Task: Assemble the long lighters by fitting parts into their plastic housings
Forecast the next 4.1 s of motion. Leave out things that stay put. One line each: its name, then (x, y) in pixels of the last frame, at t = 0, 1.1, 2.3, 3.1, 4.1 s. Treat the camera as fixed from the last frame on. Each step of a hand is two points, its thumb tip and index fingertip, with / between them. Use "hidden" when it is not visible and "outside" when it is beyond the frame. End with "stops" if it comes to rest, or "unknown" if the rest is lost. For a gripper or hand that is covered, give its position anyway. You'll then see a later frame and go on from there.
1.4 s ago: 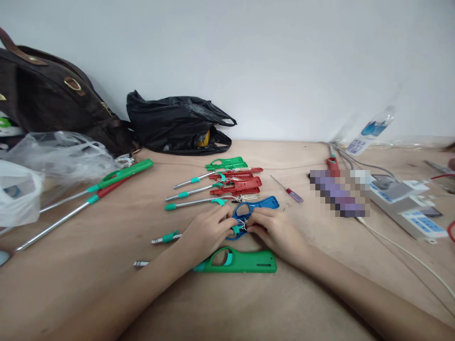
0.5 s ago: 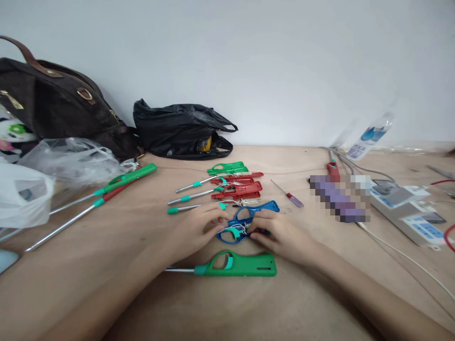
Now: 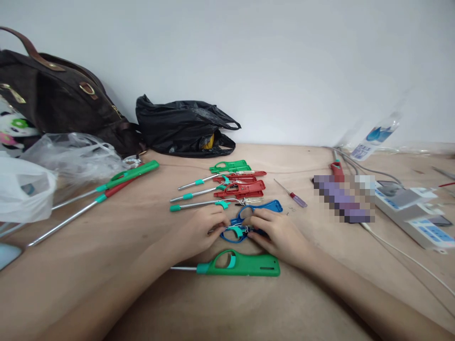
right hand: (250, 232)/(243, 229) (249, 231)/(241, 229) (249, 222)/(246, 226) (244, 217)/(236, 221) (246, 223)/(240, 228)

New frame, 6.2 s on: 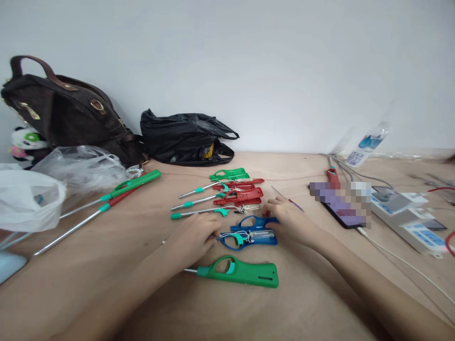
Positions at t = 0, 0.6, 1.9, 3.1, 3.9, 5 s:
blue long lighter body with metal nozzle: (238, 238) (238, 239) (235, 240) (235, 241) (235, 242) (237, 227)
blue plastic housing half: (259, 223) (249, 215) (242, 236) (243, 236) (245, 237) (248, 222)
left hand: (212, 239)/(216, 241) (210, 238)/(215, 241) (209, 240)/(223, 229) (212, 239)/(219, 239) (212, 238)/(217, 239) (218, 223)/(228, 224)
right hand: (270, 224)/(264, 220) (263, 220)/(256, 218) (246, 246)/(243, 235) (247, 246)/(242, 236) (247, 250)/(244, 237) (259, 230)/(252, 227)

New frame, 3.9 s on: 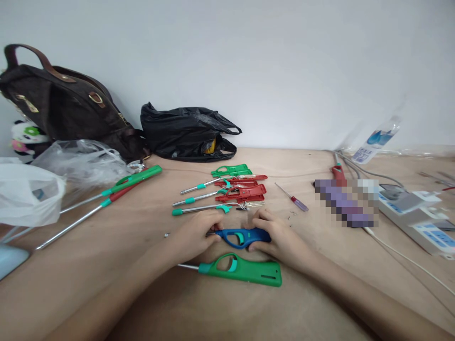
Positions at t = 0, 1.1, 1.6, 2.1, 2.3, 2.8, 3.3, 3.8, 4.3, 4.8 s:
blue long lighter body with metal nozzle: (237, 239) (240, 225) (240, 224) (241, 227) (243, 227) (244, 232) stops
blue plastic housing half: (248, 236) (251, 222) (251, 222) (254, 227) (256, 228) (256, 230) (256, 229) stops
left hand: (214, 235)/(219, 235) (220, 220)/(230, 221) (219, 219)/(230, 221) (223, 219)/(229, 219) (225, 220)/(231, 217) (227, 229)/(231, 225) (226, 227)/(230, 229) (228, 226)/(228, 233) (227, 226)/(229, 230) (228, 229)/(230, 229)
right hand: (250, 248)/(246, 234) (262, 227)/(255, 224) (262, 227)/(256, 225) (254, 238)/(255, 237) (254, 236)/(259, 243) (257, 240)/(258, 241) (257, 237)/(261, 230) (258, 237)/(262, 229) (259, 238)/(262, 230) (261, 232)/(260, 227)

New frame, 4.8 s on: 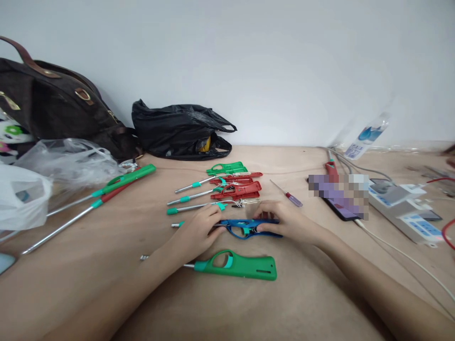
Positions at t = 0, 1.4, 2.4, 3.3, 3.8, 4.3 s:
blue plastic housing half: (252, 223) (251, 218) (247, 212) (247, 212) (247, 212) (253, 214)
left hand: (223, 226)/(226, 226) (226, 226)/(235, 227) (220, 221)/(224, 227) (219, 223)/(223, 231) stops
right hand: (256, 228)/(255, 223) (253, 224)/(249, 228) (248, 238)/(244, 227) (249, 238)/(244, 227) (249, 237)/(243, 225) (260, 223)/(254, 226)

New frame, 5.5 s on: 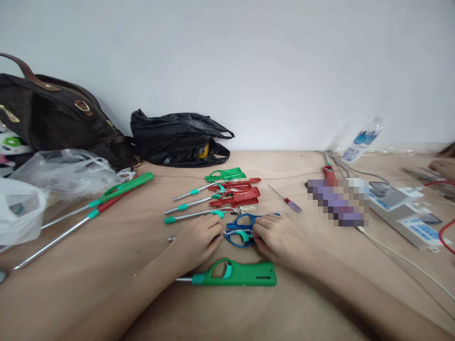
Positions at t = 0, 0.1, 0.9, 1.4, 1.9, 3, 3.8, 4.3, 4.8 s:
right hand: (256, 236)/(256, 241) (258, 237)/(257, 241) (258, 237)/(255, 238) (260, 232)/(254, 237) (262, 233)/(254, 236) (263, 230)/(259, 242) (263, 239)/(259, 240) (261, 234)/(258, 236) (262, 235)/(257, 235)

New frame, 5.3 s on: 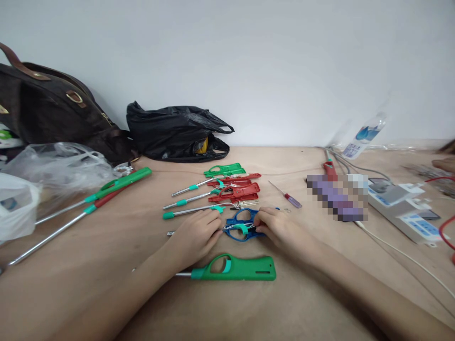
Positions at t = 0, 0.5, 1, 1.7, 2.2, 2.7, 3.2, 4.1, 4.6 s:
left hand: (220, 228)/(220, 235) (220, 228)/(220, 235) (221, 228)/(220, 236) (221, 228)/(221, 235) (221, 229)/(220, 235) (221, 229)/(222, 236) (240, 233)/(240, 235) (245, 229)/(242, 236) (245, 230)/(242, 237)

